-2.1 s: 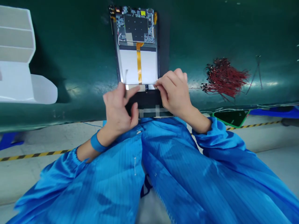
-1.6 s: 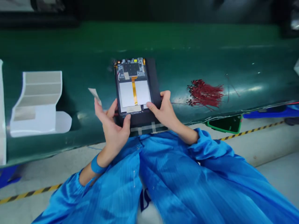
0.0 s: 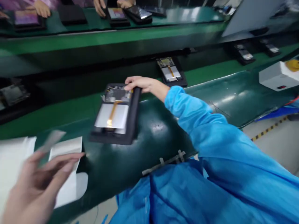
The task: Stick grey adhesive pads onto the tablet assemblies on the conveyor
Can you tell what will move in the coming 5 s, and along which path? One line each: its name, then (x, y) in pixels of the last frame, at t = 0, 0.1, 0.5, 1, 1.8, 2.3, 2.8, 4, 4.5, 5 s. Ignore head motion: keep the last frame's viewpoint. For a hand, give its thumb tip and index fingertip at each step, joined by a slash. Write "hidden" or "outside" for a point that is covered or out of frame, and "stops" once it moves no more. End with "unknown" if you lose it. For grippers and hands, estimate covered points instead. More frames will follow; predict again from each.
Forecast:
open tablet assembly on black foam tray: (115, 111) (134, 126) (130, 144) (132, 139) (132, 138) (132, 138) (132, 137) (133, 136) stops
grey adhesive pad: hidden (97, 152) (130, 165) (141, 163) (140, 159) (140, 159) (140, 160) (140, 158) stops
right hand: (118, 94)/(125, 88) (130, 108)/(130, 99) (132, 150)/(135, 149) (142, 162)/(146, 162) (144, 157)/(145, 160) (141, 158)/(144, 160) (145, 158)/(145, 161) (145, 154)/(148, 153) (151, 157)/(144, 152) (162, 151)/(155, 148)

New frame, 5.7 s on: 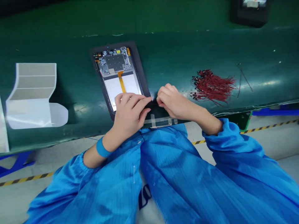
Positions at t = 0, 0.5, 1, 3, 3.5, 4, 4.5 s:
open tablet assembly on black foam tray: (118, 79) (116, 78) (114, 81) outside outside stops
open tablet assembly on black foam tray: hidden hidden hidden outside outside (100, 81) (118, 83)
left hand: (147, 107)/(150, 101) (138, 112)/(139, 111) (121, 113)/(124, 110) (36, 17)/(13, 3) unknown
right hand: (161, 101)/(160, 106) (142, 107)/(143, 111) (139, 104)/(141, 107) (152, 2)/outside outside (223, 48)/(215, 52) (206, 73)/(204, 73)

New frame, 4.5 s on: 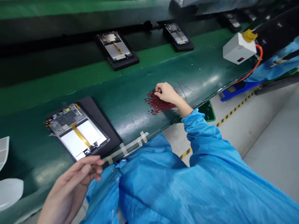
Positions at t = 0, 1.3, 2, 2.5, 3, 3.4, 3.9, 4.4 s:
thin red wire with small black part: hidden hidden (109, 145) (96, 149) (97, 146) (97, 145) (101, 144) (102, 145)
left hand: (93, 166)/(97, 160) (93, 161)/(97, 157) (103, 149)/(104, 143) (94, 155)/(96, 151) (87, 164)/(90, 157) (94, 163)/(98, 156) stops
right hand: (156, 93)/(155, 93) (154, 103)/(152, 105) (114, 141)/(115, 145) (96, 149)/(100, 152) (100, 146)/(103, 151) (101, 144)/(104, 149) (104, 143)/(107, 148) (106, 144)/(109, 148)

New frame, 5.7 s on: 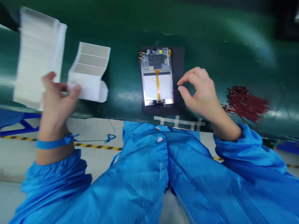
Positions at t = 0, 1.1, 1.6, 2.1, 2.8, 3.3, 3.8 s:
white backing sheet of grey pads: hidden (111, 110) (117, 109) (88, 73) (72, 62) stops
grey adhesive pad: hidden (90, 100) (94, 94) (107, 80) (173, 92) (153, 104) (152, 103)
grey adhesive pad: hidden (89, 94) (92, 87) (104, 69) (118, 94) (112, 91) (140, 101)
right hand: (181, 85)/(178, 89) (98, 89)/(100, 93) (98, 89)/(102, 92) (112, 60)/(116, 69) (178, 87)/(184, 92) (157, 102)/(159, 105) (158, 102)/(158, 104)

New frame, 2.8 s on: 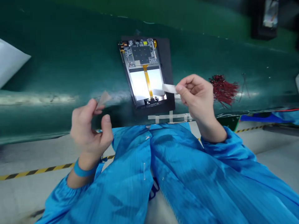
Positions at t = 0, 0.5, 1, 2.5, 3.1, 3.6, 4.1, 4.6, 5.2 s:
grey adhesive pad: (169, 88) (147, 103) (146, 102) (146, 103) (148, 101) stops
grey adhesive pad: (104, 98) (98, 96) (133, 103) (140, 100) (140, 100) (130, 92) (135, 95) (134, 95) (150, 101)
left hand: (111, 118)/(94, 99) (123, 117)/(91, 96) (136, 119)/(136, 102) (139, 118)/(140, 103) (139, 118)/(140, 104) (144, 118)/(131, 95) (144, 119)/(134, 95) (143, 120)/(131, 99) (149, 121)/(149, 101)
right hand: (175, 82)/(180, 87) (152, 101)/(155, 104) (153, 100)/(153, 103) (154, 101)/(153, 103) (158, 99)/(155, 97) (166, 101)/(153, 98) (165, 103)/(160, 102) (171, 102)/(170, 101) (168, 102)/(166, 102)

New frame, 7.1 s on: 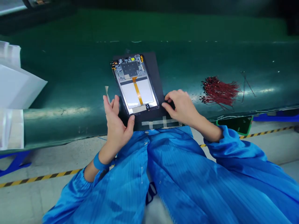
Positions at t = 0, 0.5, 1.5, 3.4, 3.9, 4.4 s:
thin red wire with small black part: (164, 100) (161, 102) (148, 104) (150, 105) hidden hidden
grey adhesive pad: (111, 95) (113, 93) (113, 95) hidden (148, 102) (162, 106)
right hand: (163, 103)/(163, 99) (164, 107)/(162, 105) (154, 110)/(153, 111) (155, 110)/(154, 112) (155, 110)/(153, 112) (162, 107)/(157, 103)

